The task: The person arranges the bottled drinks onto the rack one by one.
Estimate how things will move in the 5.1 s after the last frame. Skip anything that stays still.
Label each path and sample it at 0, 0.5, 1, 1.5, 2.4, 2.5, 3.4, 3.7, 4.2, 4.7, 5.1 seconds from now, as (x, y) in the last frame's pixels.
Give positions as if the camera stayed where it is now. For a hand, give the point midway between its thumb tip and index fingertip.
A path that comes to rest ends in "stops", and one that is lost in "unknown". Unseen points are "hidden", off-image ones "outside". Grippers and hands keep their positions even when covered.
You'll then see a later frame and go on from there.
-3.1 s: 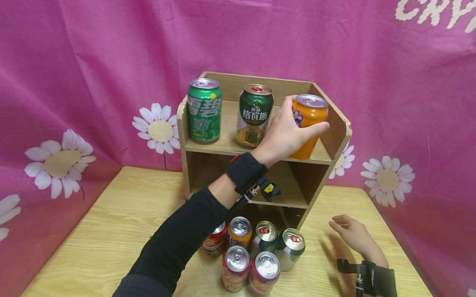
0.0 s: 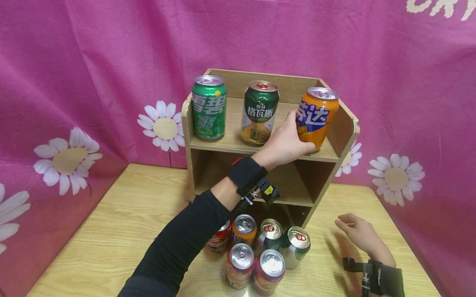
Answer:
left hand: (308, 129) (311, 128) (313, 127) (314, 126) (315, 128) (310, 130) (214, 194) (194, 189) (191, 191) stops
right hand: (334, 215) (335, 216) (336, 216) (335, 215) (336, 215) (336, 215) (332, 219) (319, 235) (297, 246) (292, 245) (292, 242)

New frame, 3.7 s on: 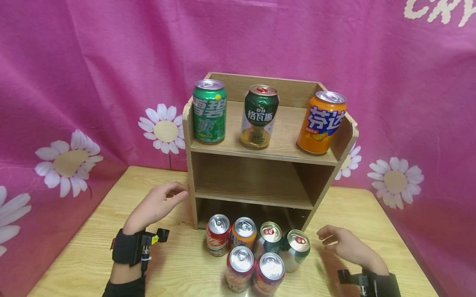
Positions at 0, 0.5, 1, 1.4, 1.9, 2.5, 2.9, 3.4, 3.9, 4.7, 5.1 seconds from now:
green and gold kvass can: (295, 251) (295, 251) (295, 249) (295, 246) (305, 237) (296, 217) (273, 198) (252, 187) (245, 179) (239, 176) (233, 174)
right hand: (319, 237) (297, 249) (292, 248) (292, 245) (299, 229) (291, 209) (272, 188) (253, 178) (247, 168) (240, 174) (233, 169)

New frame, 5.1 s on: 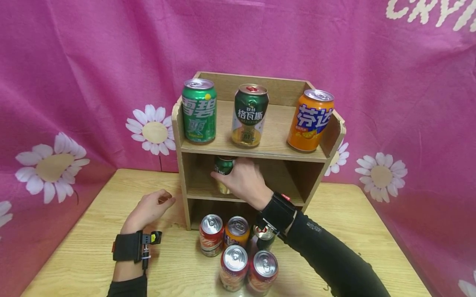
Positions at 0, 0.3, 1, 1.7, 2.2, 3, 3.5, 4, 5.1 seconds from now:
green and gold kvass can: (225, 173) (219, 172) (208, 170) (203, 170) stops
right hand: (225, 168) (219, 165) (208, 165) (203, 161) (203, 159) (203, 158) (203, 162) (204, 161) (248, 196)

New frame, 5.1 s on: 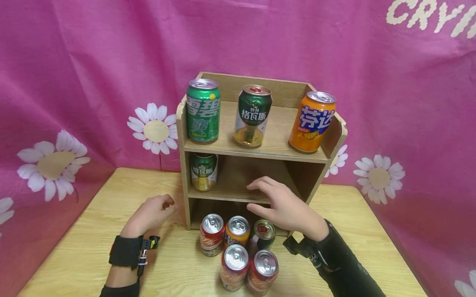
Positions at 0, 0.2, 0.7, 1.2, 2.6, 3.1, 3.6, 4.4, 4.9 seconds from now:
red Coca-Cola can: (263, 272) (263, 272) (263, 272) (262, 271) (277, 252) (274, 217) (264, 196) (253, 181) (250, 179)
right hand: (250, 196) (266, 212) (270, 248) (264, 261) (274, 243) (271, 207) (262, 187) (254, 168) (251, 168)

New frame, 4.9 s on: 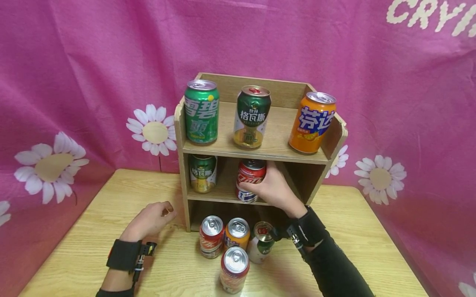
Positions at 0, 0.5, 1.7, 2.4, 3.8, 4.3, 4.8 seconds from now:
red Coca-Cola can: (250, 181) (245, 178) (241, 176) stops
right hand: (250, 169) (245, 165) stops

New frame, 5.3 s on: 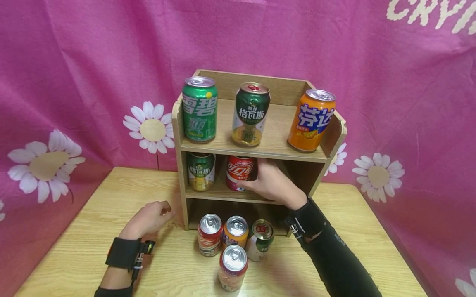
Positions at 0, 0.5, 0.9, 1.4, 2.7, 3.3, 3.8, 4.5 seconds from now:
red Coca-Cola can: (210, 235) (210, 235) (210, 235) (210, 235) (207, 232) (202, 227) (200, 224) (234, 211)
left hand: (180, 210) (180, 211) (186, 216) (204, 231) (218, 223) (211, 215) (210, 212) (244, 197)
right hand: (246, 165) (268, 190) (285, 216) (292, 226) stops

